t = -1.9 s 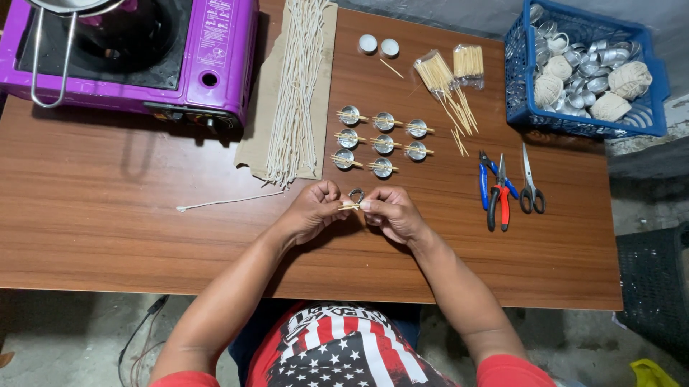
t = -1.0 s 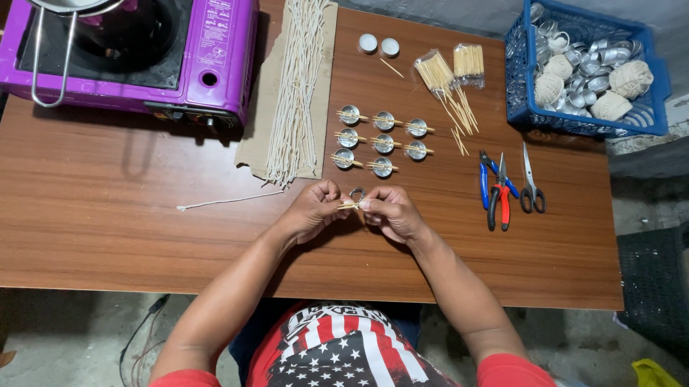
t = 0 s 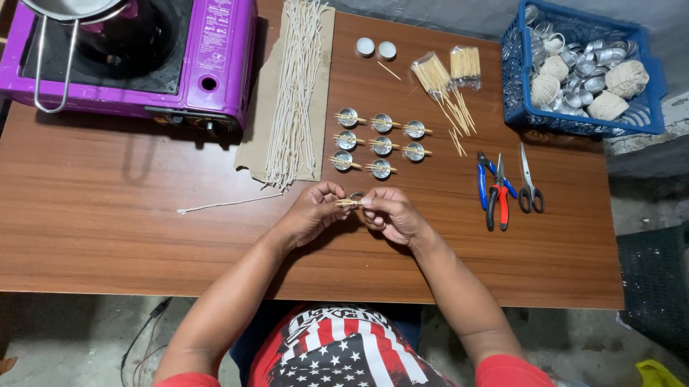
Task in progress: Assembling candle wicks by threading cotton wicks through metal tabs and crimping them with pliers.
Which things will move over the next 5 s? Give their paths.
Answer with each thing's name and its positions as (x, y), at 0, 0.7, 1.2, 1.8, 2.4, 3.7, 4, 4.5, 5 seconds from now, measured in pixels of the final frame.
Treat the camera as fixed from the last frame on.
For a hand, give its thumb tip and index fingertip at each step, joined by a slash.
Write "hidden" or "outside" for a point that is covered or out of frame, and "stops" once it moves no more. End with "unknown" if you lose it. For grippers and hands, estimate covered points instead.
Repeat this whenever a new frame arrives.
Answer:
toothpick clamp holding a short wick: (350, 202) (349, 202) (349, 202) (353, 197) (353, 196) (357, 197) (354, 191) (353, 187) (353, 181)
left hand: (347, 205)/(342, 193) (346, 202)/(340, 193) (346, 201)/(338, 192) (341, 195)/(341, 198) (338, 199)/(343, 202) (340, 199)/(345, 200) (335, 193)/(337, 195) (337, 188)/(335, 196) (336, 183)/(333, 193)
right hand: (363, 203)/(364, 206) (360, 203)/(362, 205) (360, 202)/(362, 205) (366, 197)/(366, 198) (363, 198)/(361, 191) (371, 198)/(370, 193) (403, 174)/(402, 165) (520, 128)/(517, 126) (534, 75)/(538, 68)

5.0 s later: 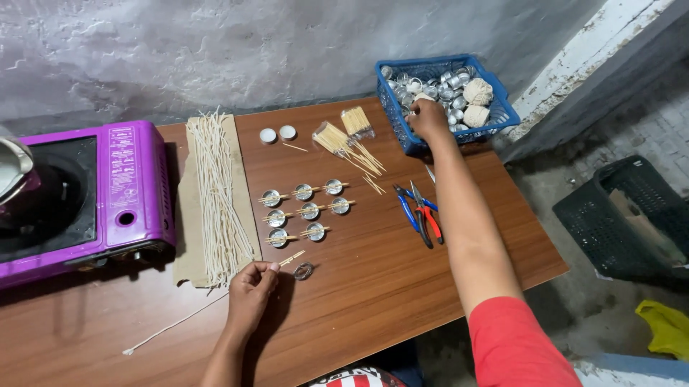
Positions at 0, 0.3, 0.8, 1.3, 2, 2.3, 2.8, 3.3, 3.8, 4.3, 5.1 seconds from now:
aluminium tealight cup: hidden hidden (423, 104) (424, 111) (427, 115) (402, 141) (352, 227) stops
right hand: (409, 117)/(410, 111) (409, 116)/(406, 118) (414, 108)/(414, 105) (429, 102)/(428, 109) (420, 121)/(428, 112) (400, 152)/(411, 132) (352, 241)/(347, 214) (345, 241)/(349, 212) (343, 239)/(349, 213) (342, 239)/(348, 212) (316, 262)/(311, 258)

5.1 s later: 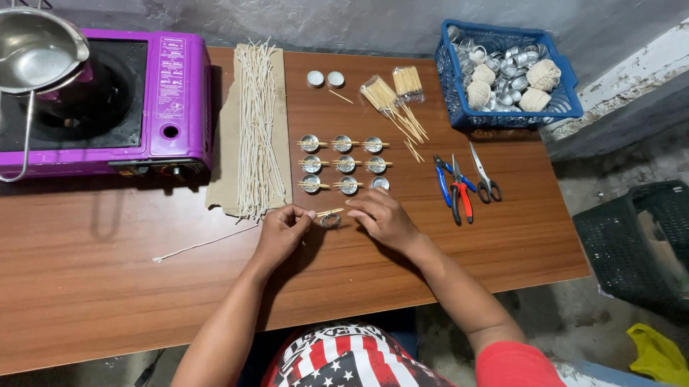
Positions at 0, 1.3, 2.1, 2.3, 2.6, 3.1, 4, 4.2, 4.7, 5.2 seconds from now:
toothpick clamp holding a short wick: (328, 213) (381, 185) stops
left hand: (311, 218)/(313, 218) (313, 217)/(315, 216) (312, 218)/(315, 217) (313, 218)/(315, 217) (313, 219)/(316, 218) (312, 218)/(315, 217) (266, 220)/(262, 220) (244, 236)/(238, 231) stops
right hand: (349, 212)/(345, 206) (394, 184)/(391, 180) (394, 184)/(391, 180) (395, 185)/(391, 181) (394, 186)/(391, 181) (399, 187)/(398, 180) (393, 214)/(392, 211) (430, 192)/(429, 189) (488, 193)/(497, 181) (489, 198)/(492, 186)

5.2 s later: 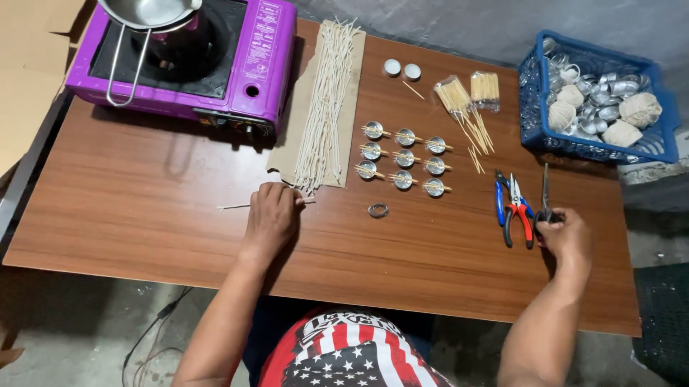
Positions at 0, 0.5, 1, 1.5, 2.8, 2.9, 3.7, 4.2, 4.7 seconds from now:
black-handled scissors: (545, 202) (544, 201) (380, 235) (347, 239) (336, 232) stops
long white cotton wick: (266, 204) (277, 213) (282, 213) (285, 211) (289, 218) stops
left hand: (298, 201)/(295, 199) (310, 202)/(306, 204) (317, 207)/(315, 205) (320, 207)/(319, 206) (320, 211)/(321, 211) (321, 212)/(322, 210) (324, 217)/(326, 216) stops
right hand: (546, 225)/(552, 214) (520, 222)/(536, 208) (382, 256)/(376, 238) (346, 257)/(344, 247) (332, 252)/(332, 239) (332, 252)/(331, 239) (334, 248)/(332, 241) (334, 247)/(332, 240) (336, 252)/(330, 216)

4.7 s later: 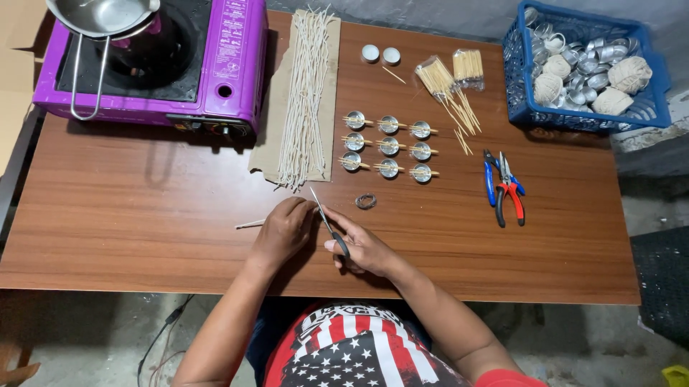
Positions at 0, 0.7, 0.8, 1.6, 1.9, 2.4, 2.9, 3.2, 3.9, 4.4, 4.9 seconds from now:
black-handled scissors: (329, 226) (331, 224) (336, 224) (421, 192) (526, 155) (548, 173) (541, 176) (540, 175) (545, 179) stops
long white cotton wick: (278, 217) (272, 216) (265, 211) (246, 197) stops
left hand: (315, 209)/(317, 208) (312, 205)/(312, 203) (305, 201)/(305, 200) (303, 196)/(307, 192) (313, 182)/(317, 176) (295, 178)/(300, 174) (303, 184)/(307, 180) (300, 181)/(303, 178) (295, 180)/(299, 176) stops
right hand: (327, 246)/(319, 210) (334, 241)/(325, 211) (338, 241)/(325, 229) (419, 216)/(414, 186) (520, 179)/(538, 159) (549, 191)/(558, 184) (544, 192)/(551, 187) (545, 193)/(549, 189) (479, 136)/(480, 130) (455, 103)/(458, 100) (463, 109)/(462, 112)

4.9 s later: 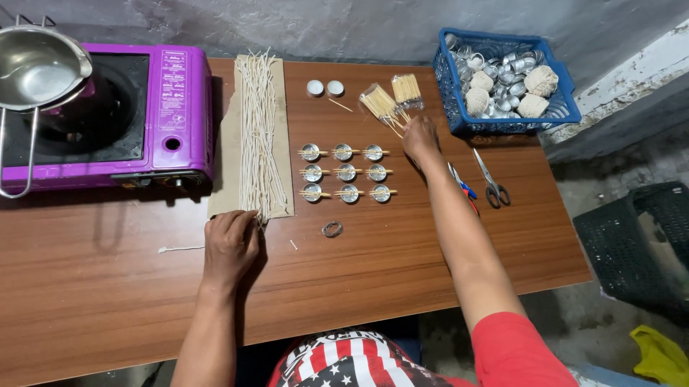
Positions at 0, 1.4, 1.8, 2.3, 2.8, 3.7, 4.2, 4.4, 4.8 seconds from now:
pair of wooden toothpicks: hidden (402, 117) (412, 134) (367, 167) (320, 207) (319, 215) (317, 215) stops
left hand: (252, 221)/(256, 215) (251, 222)/(255, 216) (258, 220)/(260, 213) (302, 201)/(304, 193) (313, 207)/(310, 197) (316, 212)/(310, 202) (316, 211)/(308, 202) (310, 209)/(301, 202) (310, 209)/(300, 202)
right hand: (408, 129)/(407, 131) (404, 123)/(406, 125) (418, 140)/(417, 140) (373, 177)/(369, 174) (328, 211)/(324, 210) (327, 222)/(326, 215) (326, 225)/(323, 216) (329, 222)/(324, 214) (326, 219)/(321, 213)

